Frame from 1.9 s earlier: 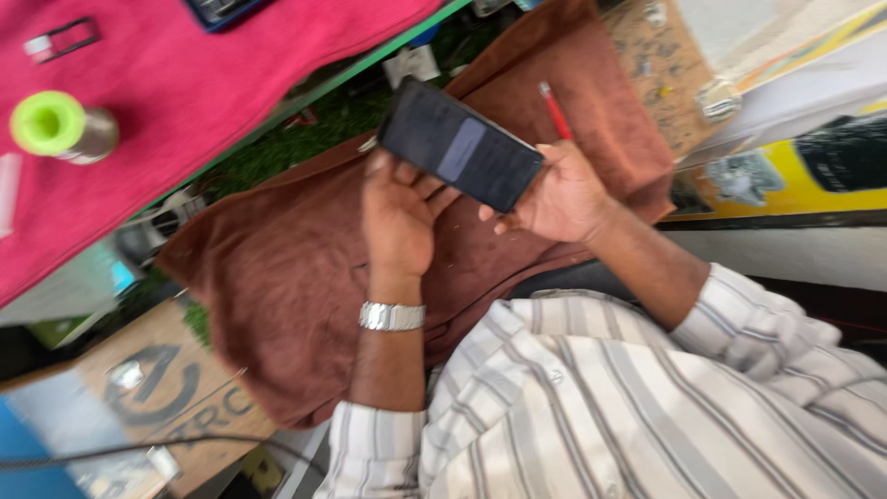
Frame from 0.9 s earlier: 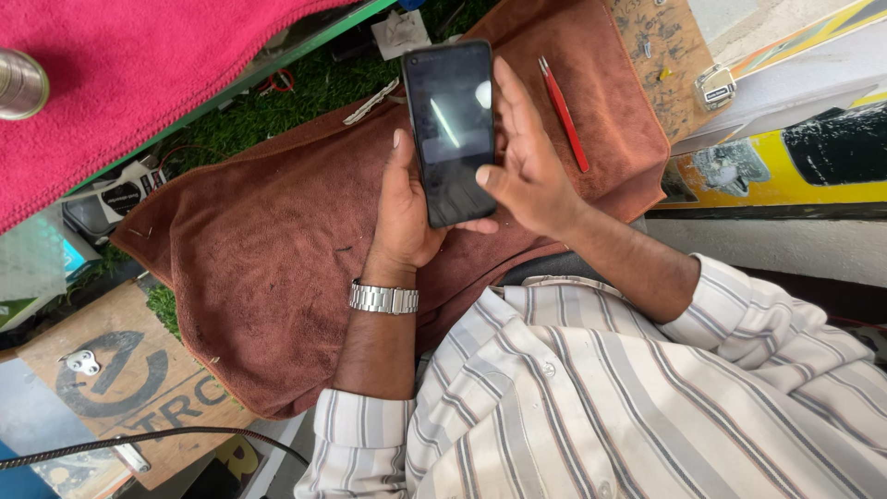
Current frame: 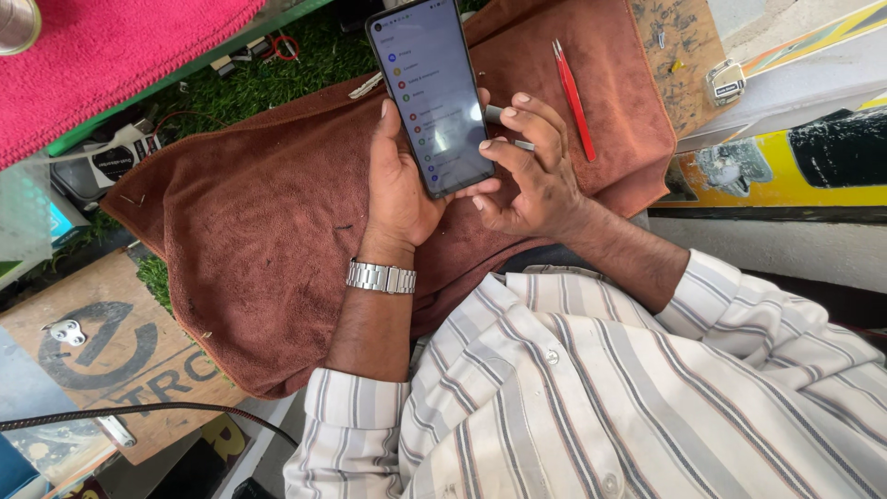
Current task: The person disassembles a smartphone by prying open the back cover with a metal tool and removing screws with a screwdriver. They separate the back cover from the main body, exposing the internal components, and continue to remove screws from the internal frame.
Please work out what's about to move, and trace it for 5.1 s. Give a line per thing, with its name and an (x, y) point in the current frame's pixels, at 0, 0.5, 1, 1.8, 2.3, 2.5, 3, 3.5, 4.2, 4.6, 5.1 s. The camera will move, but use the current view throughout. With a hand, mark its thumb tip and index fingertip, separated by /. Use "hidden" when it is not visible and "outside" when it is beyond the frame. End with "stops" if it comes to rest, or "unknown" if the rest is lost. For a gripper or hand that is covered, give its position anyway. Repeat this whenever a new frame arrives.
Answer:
left hand: (380, 101)/(464, 86) (362, 106)/(461, 89) (364, 105)/(461, 89) (366, 107)/(466, 90) (358, 106)/(460, 90) (357, 109)/(460, 90) (364, 107)/(457, 87) (369, 108)/(460, 90) (373, 105)/(466, 99) (380, 105)/(471, 105) (382, 107)/(473, 111)
right hand: (472, 194)/(488, 145) (464, 208)/(466, 149) (465, 210)/(465, 151) (468, 199)/(488, 142) (463, 233)/(465, 190) (463, 226)/(465, 183) (476, 213)/(490, 149) (465, 188)/(505, 81) (502, 138)/(487, 83) (502, 145)/(488, 92) (510, 152)/(487, 96)

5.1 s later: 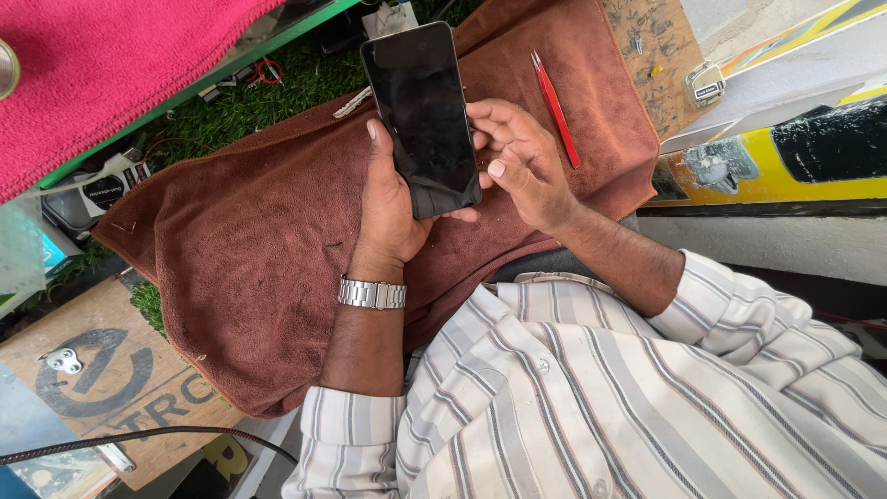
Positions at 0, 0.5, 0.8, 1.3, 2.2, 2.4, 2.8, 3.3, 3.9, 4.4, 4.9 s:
black smartphone: (421, 121) (406, 128) (384, 188) (377, 178) (478, 233) (474, 232) (473, 227) (470, 219) (480, 226) (477, 225) (473, 252)
small flat metal pry blade: hidden (503, 161) (506, 159) (515, 163) (545, 177) (535, 174) (532, 173) (540, 176) (556, 170) (547, 188) (533, 196)
left hand: (367, 124)/(458, 121) (424, 184)/(401, 115) (362, 205)/(352, 181) (388, 174)/(310, 116) (482, 219)/(492, 163) (480, 212)/(486, 157) (490, 208)/(490, 156) (499, 218)/(498, 173) (517, 224)/(515, 180) (521, 225)/(514, 187) (459, 227)/(505, 193)
right hand: (494, 161)/(470, 106) (524, 133)/(530, 132) (507, 168)/(510, 146) (509, 186)/(516, 182) (565, 179)/(558, 156) (556, 176)/(550, 154) (552, 173)/(545, 154) (538, 183)/(550, 170) (557, 182)/(561, 160) (543, 194)/(554, 186) (538, 203)/(540, 202)

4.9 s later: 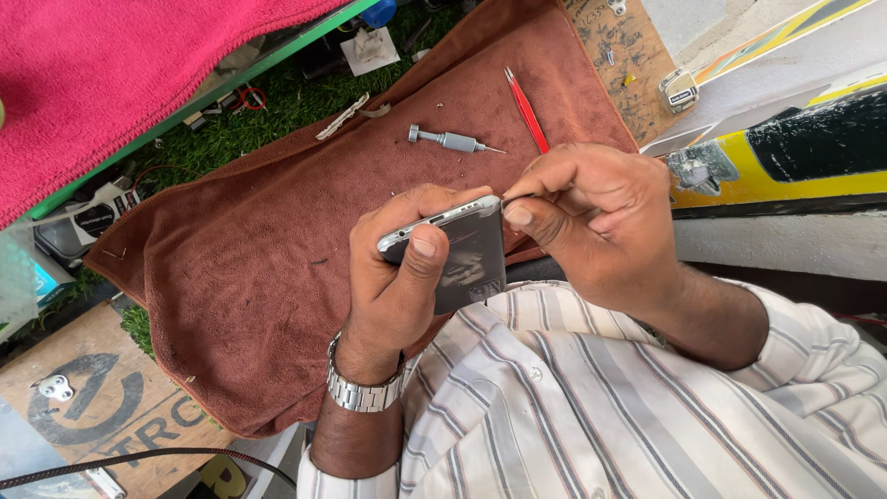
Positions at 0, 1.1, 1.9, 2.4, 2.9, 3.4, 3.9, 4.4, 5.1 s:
black smartphone: (455, 258) (460, 251) (447, 239) (445, 241) (448, 241) (448, 229) (503, 266) (363, 223) (345, 236)
small flat metal pry blade: (510, 202) (520, 196) (503, 188) (497, 186) (495, 190) (500, 184) hidden hidden hidden
left hand: (438, 234)/(484, 201) (403, 207)/(473, 184) (437, 215)/(461, 193) (410, 200)/(450, 197) (404, 197)/(447, 185) (387, 178)/(434, 169) (344, 170)/(382, 132) (362, 197)/(399, 181) (322, 206)/(343, 193)
right hand: (515, 209)/(518, 208) (530, 206)/(529, 166) (512, 198)/(524, 187) (501, 197)/(504, 176) (506, 205)/(508, 200) (513, 186)/(515, 185) (493, 159)/(493, 166) (487, 158)/(495, 165) (481, 164)/(491, 169)

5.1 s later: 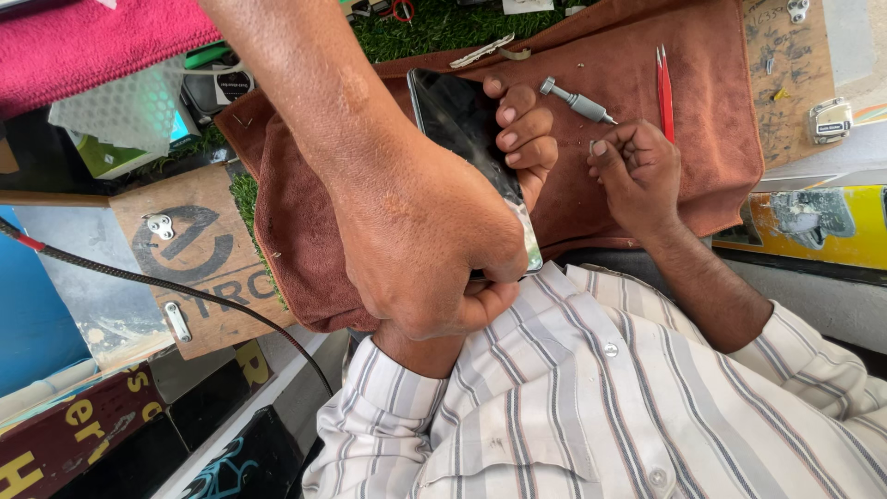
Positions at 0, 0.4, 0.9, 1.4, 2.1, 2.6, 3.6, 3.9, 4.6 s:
black smartphone: (471, 159) (474, 159) (475, 171) (471, 179) (575, 165) (596, 180) (597, 205) (586, 202) (568, 209)
small flat metal pry blade: hidden hidden hidden hidden (649, 142) (649, 149) (655, 192) (640, 190) (632, 183)
left hand: (459, 121)/(489, 114) (463, 139)/(478, 124) (464, 140)/(482, 120) (466, 106)/(477, 111) (535, 83)/(532, 87) (595, 137)/(580, 109) (610, 189)/(591, 177) (602, 173)/(586, 173) (587, 134)/(589, 159)
right hand: (597, 141)/(605, 149) (595, 143)/(603, 152) (594, 144)/(602, 151) (593, 146)/(602, 155) (669, 139)/(656, 132) (665, 158)/(655, 141) (665, 202)/(652, 191) (641, 201)/(651, 203) (622, 196)/(639, 192)

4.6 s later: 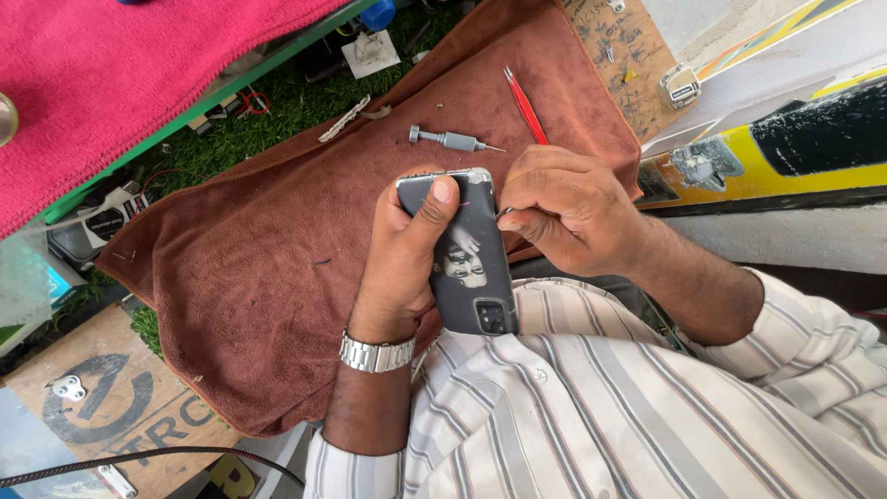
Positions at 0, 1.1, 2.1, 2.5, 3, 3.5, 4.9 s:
black smartphone: (462, 252) (446, 232) (453, 236) (431, 208) (400, 219) (403, 235) (403, 235)
small flat metal pry blade: (503, 213) (487, 203) (495, 213) (461, 183) (399, 184) (388, 196) (407, 212)
left hand: (447, 184)/(466, 199) (424, 170)/(434, 176) (436, 168)/(439, 167) (393, 159)/(366, 137) (372, 211)/(370, 167) (388, 202)/(377, 175) (404, 200)/(374, 188)
right hand: (497, 228)/(514, 219) (490, 215)/(501, 214) (500, 217)/(503, 219) (466, 188)/(472, 186) (403, 191)/(411, 185) (392, 200)/(398, 193) (403, 208)/(414, 210)

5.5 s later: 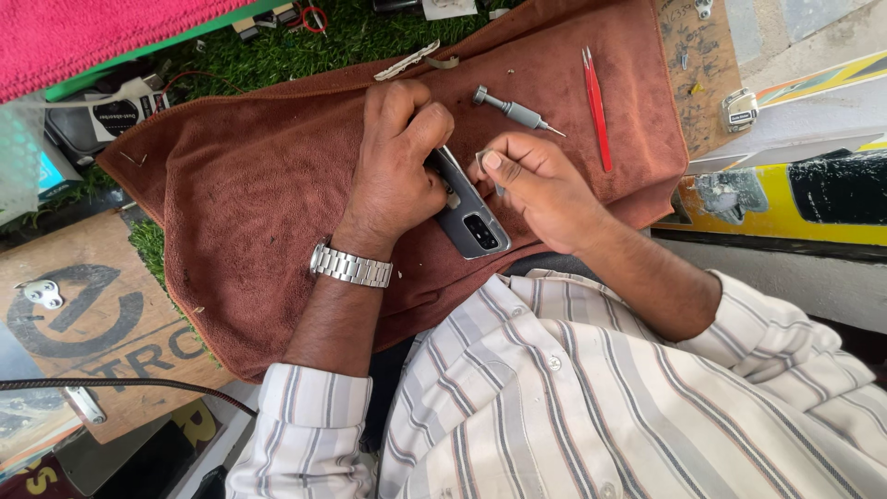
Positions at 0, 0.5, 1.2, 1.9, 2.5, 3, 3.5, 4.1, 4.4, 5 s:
black smartphone: (456, 194) (451, 203) (454, 214) (441, 217) (445, 230) (465, 228) (469, 228) (468, 231) (462, 234) (470, 227)
small flat metal pry blade: (482, 159) (480, 193) (496, 208) (498, 153) (483, 150) (502, 165) (500, 164) (495, 164) (490, 166) (502, 158)
left hand: (427, 160)/(441, 136) (432, 157)/(425, 154) (447, 179)/(456, 123) (446, 168)/(447, 160) (468, 175)/(457, 176) (483, 187)/(465, 185) (490, 195)/(473, 186) (484, 193)/(468, 187) (479, 185)/(465, 180) (481, 197)/(466, 166)
right hand: (490, 155)/(479, 172) (486, 189)/(487, 208) (510, 204)/(505, 222) (509, 150)/(500, 139) (496, 147)/(491, 139) (513, 161)/(501, 154) (529, 174)/(511, 165) (517, 180)/(506, 163) (505, 173)/(502, 163) (528, 169)/(505, 174)

